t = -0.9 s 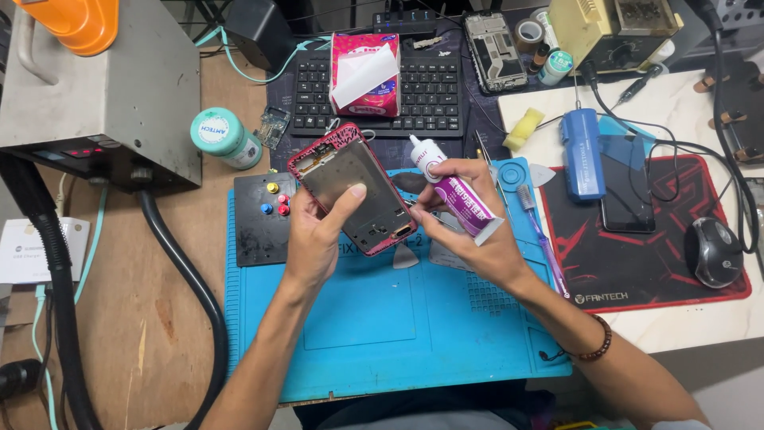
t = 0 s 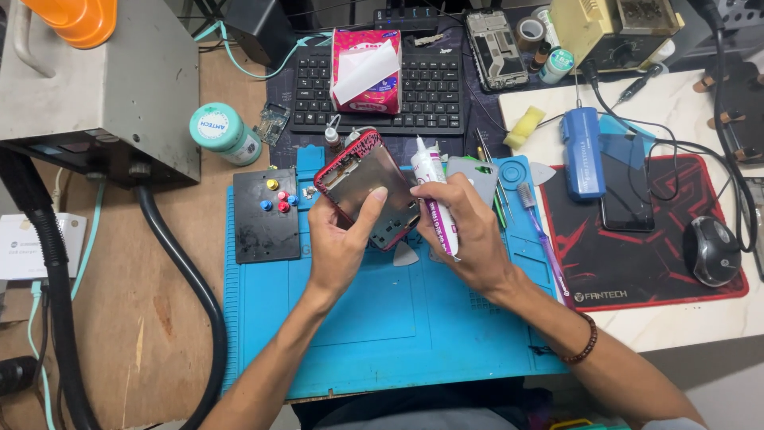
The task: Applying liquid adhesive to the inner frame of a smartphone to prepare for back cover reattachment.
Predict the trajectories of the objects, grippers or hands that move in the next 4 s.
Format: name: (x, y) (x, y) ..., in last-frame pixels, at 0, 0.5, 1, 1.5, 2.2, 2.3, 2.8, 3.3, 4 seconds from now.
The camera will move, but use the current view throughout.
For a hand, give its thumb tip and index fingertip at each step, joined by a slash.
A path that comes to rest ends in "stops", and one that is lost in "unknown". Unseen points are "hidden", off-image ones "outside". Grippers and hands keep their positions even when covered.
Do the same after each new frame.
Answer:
pink smartphone frame: (369, 190) (371, 191) (342, 178) (341, 179) (340, 179) (339, 179) (336, 177) (332, 174) (327, 173)
purple and white glue tube: (437, 201) (455, 191) (481, 178) (471, 223) stops
left hand: (386, 191)/(381, 174) (384, 193)/(380, 176) (344, 171)/(336, 154) (342, 172)/(333, 150) (342, 174)/(331, 149) (342, 174)/(330, 149) (338, 173)/(327, 150) (331, 170)/(320, 148) (326, 168)/(314, 147)
right hand: (426, 211)/(418, 189) (434, 206)/(435, 171) (443, 191)/(463, 152) (455, 216)/(448, 190) (450, 215)/(446, 194) (451, 215)/(446, 194) (452, 217)/(447, 197) (454, 219)/(448, 202) (453, 222)/(445, 206)

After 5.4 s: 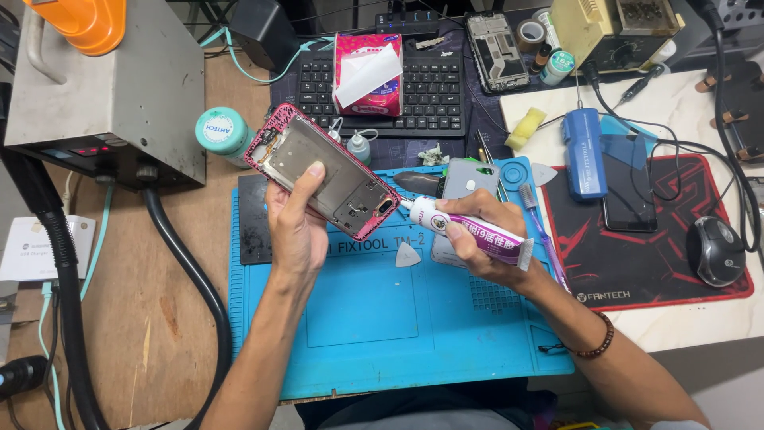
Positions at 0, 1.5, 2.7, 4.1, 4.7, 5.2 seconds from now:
pink smartphone frame: (321, 172) (393, 218) (392, 216) (388, 213) stops
purple and white glue tube: (470, 231) (487, 220) (487, 222) (484, 225) stops
left hand: (318, 164)/(307, 147) (411, 213)/(409, 207) (411, 212)/(409, 206) (407, 209)/(404, 201) stops
right hand: (452, 223)/(445, 210) (474, 207)/(474, 188) (474, 210)/(472, 194) (472, 213)/(472, 201) (469, 214)/(468, 204) (468, 216)/(467, 204)

